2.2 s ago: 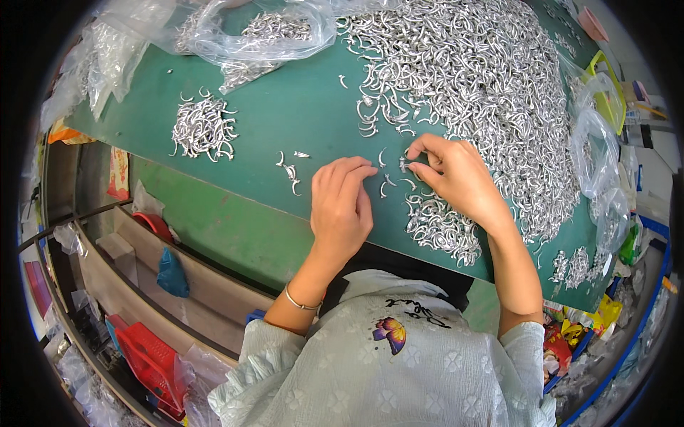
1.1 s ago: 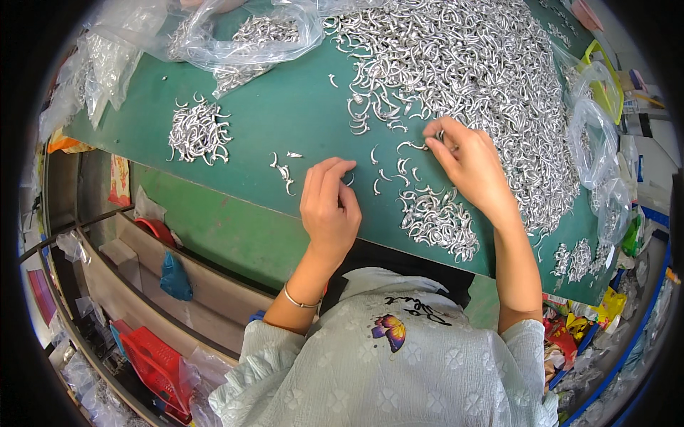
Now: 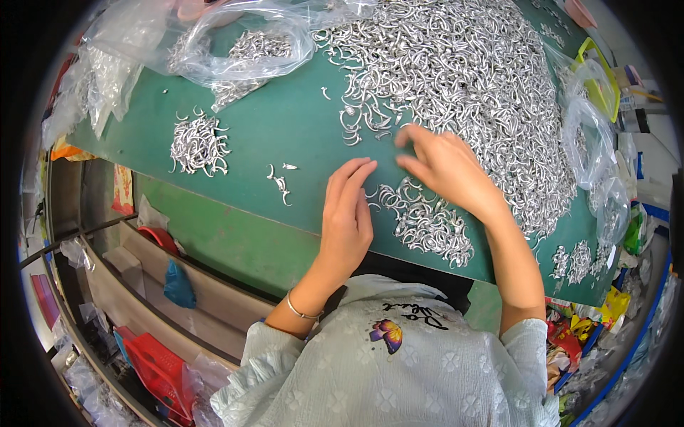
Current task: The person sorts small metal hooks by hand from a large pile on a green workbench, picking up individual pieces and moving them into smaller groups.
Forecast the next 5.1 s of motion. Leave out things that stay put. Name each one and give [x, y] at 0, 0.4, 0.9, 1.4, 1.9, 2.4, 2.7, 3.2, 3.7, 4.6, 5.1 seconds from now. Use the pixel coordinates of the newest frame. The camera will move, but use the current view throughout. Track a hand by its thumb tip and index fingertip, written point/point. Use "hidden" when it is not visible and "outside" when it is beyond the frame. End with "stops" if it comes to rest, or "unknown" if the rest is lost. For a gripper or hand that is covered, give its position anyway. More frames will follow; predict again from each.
first handful of silver hooks: [442, 235] [442, 235] [442, 235] [442, 235] [442, 235] [442, 235] [442, 235] [442, 235] [442, 235] [443, 234] [429, 231]
few curved silver hooks: hidden hidden [478, 200] [450, 228] hidden hidden hidden [533, 246] [554, 247] hidden hidden
left hand: [356, 188]/[373, 165] [365, 191]/[380, 168] [379, 198]/[397, 176] [385, 225]/[390, 215] [392, 228]/[391, 217] [410, 200]/[403, 193] [400, 207]/[393, 198] [353, 205]/[355, 196] [342, 201]/[343, 192] [405, 211]/[409, 186] [419, 261]/[434, 267]
right hand: [396, 161]/[400, 146] [418, 176]/[423, 169] [455, 196]/[456, 199] [435, 230]/[440, 225] [416, 220]/[417, 213] [430, 200]/[435, 191] [445, 196]/[452, 197] [540, 247]/[544, 231] [556, 252]/[558, 246] [456, 243]/[463, 223] [416, 243]/[430, 186]

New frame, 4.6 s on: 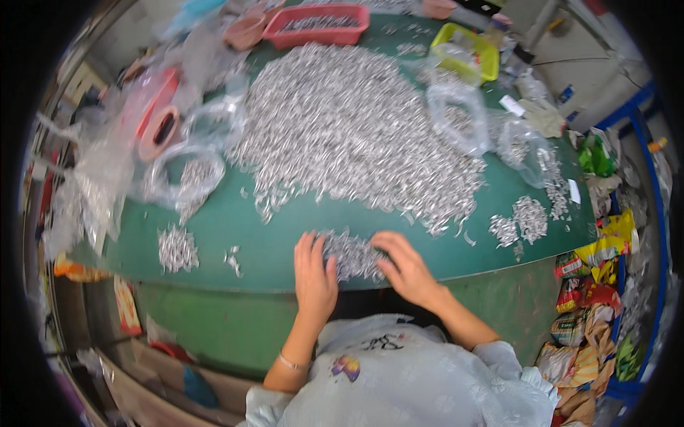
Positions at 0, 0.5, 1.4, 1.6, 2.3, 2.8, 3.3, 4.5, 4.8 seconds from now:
first handful of silver hooks: [359, 260] [346, 262] [359, 273] [358, 277] [368, 296] [359, 301] [353, 308] [228, 248] [225, 251]
second handful of silver hooks: [342, 252] [324, 255] stops
left hand: [329, 257]/[322, 237] [364, 293]/[385, 295] [355, 273]/[389, 272] [361, 270]/[395, 270] [363, 273]/[389, 273] [354, 288]/[370, 278] [351, 292]/[362, 284] [226, 234]/[229, 231] [205, 257]/[201, 246]
right hand: [378, 263]/[374, 245] [345, 277]/[334, 229] [376, 292]/[367, 257] [373, 293]/[362, 258] [380, 316]/[376, 303] [354, 306]/[341, 280] [355, 296]/[343, 271] [363, 273]/[356, 258] [365, 271]/[360, 256]

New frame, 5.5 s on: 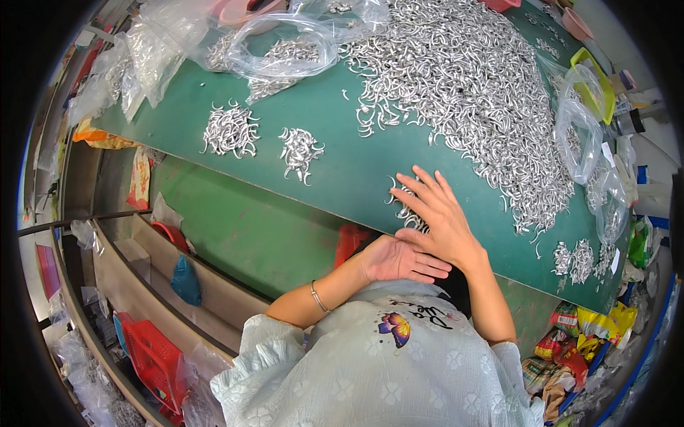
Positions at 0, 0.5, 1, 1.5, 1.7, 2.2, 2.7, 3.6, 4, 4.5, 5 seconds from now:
second handful of silver hooks: [409, 205] [410, 210] [403, 255] [378, 270] [320, 235] [296, 142] [303, 141] stops
left hand: [411, 224]/[445, 248] [398, 213]/[435, 231] [407, 222]/[437, 238] [383, 249]/[403, 257] [309, 209]/[335, 202] [286, 118]/[300, 116] [328, 149]/[311, 119] [434, 142]/[446, 111] [432, 175]/[445, 144] [406, 167]/[412, 150] [431, 177]/[434, 151]
right hand: [399, 233]/[392, 188] [391, 245]/[386, 209] [398, 291]/[394, 270] [434, 263]/[432, 256] [447, 248]/[446, 238] [445, 239]/[442, 229] [446, 237]/[444, 228] [457, 199]/[463, 173] [434, 185]/[453, 146] [473, 204]/[479, 194] [471, 164]/[474, 161]

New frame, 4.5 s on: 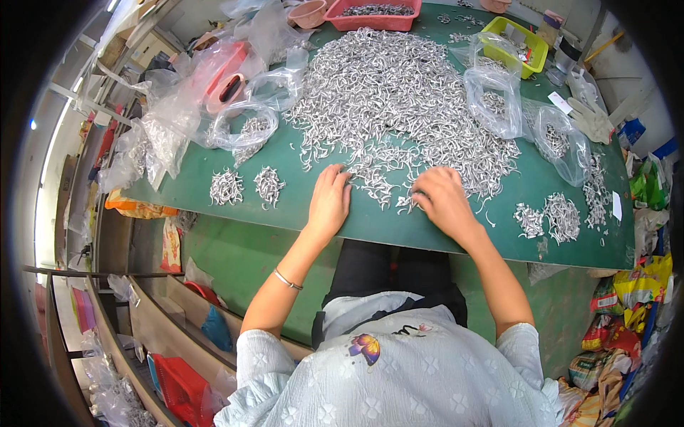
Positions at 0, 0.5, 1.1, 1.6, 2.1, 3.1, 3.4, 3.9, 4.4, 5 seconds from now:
left hand: [352, 187]/[351, 173] [374, 189]/[370, 168] [403, 178]/[406, 152] [399, 136]/[406, 115] [380, 173]/[392, 154] [371, 204]/[379, 180] [376, 205]/[375, 174] [379, 226]/[388, 200] [392, 208]/[410, 185] [368, 182]/[375, 160]
right hand: [414, 199]/[415, 189] [404, 168]/[405, 164] [418, 120]/[420, 117] [409, 144]/[412, 142] [399, 175]/[402, 171] [414, 198]/[419, 195] [422, 191]/[425, 189] [439, 193]/[441, 192] [473, 203]/[474, 199] [620, 263]/[620, 268]

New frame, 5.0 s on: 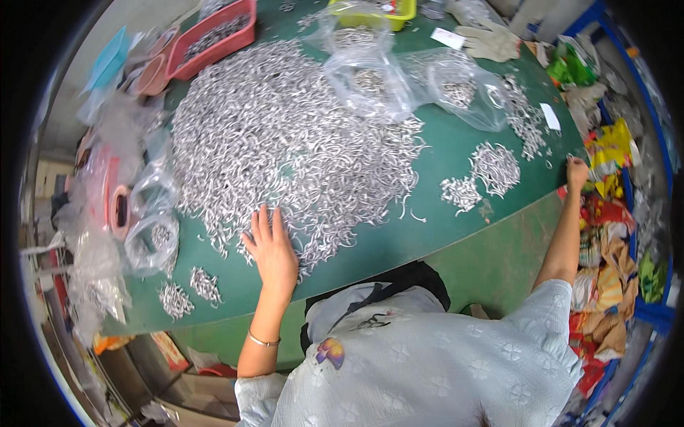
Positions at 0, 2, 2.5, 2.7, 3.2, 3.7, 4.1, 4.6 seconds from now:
left hand: [282, 234]/[276, 210] [308, 282]/[302, 270] [298, 284]/[294, 273] [291, 281]/[286, 270] [302, 286]/[293, 273] [320, 291]/[306, 277] [320, 289]/[315, 282] [323, 289]/[316, 279]
right hand: [569, 155]/[571, 159] [345, 256]/[338, 247] [338, 240]/[332, 233] [343, 237]/[339, 231] [345, 260]/[338, 246] [342, 279]/[333, 266] [339, 271]/[333, 261] [339, 263]/[335, 257]

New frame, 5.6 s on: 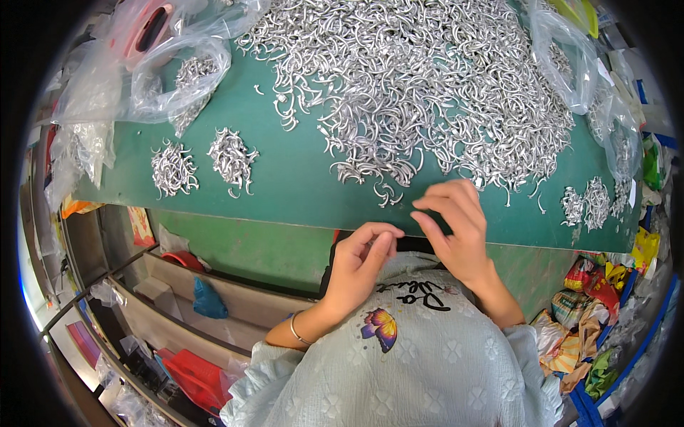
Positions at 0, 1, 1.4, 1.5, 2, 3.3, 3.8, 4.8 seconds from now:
small silver hook: hidden [376, 206] [340, 187] [319, 180] [288, 157] [280, 163] stops
left hand: [388, 233]/[395, 233] [375, 213]/[373, 194] [336, 203]/[333, 192] [318, 195]/[315, 186] [293, 177]/[287, 155] [388, 210]/[384, 197] [383, 220]/[382, 204] [408, 231]/[418, 213]
right hand: [409, 219]/[415, 209] [398, 216]/[394, 202] [372, 187]/[359, 166] [375, 184]/[361, 168] [392, 180]/[388, 165] [439, 182]/[446, 172] [409, 217]/[408, 204] [423, 199]/[425, 188]

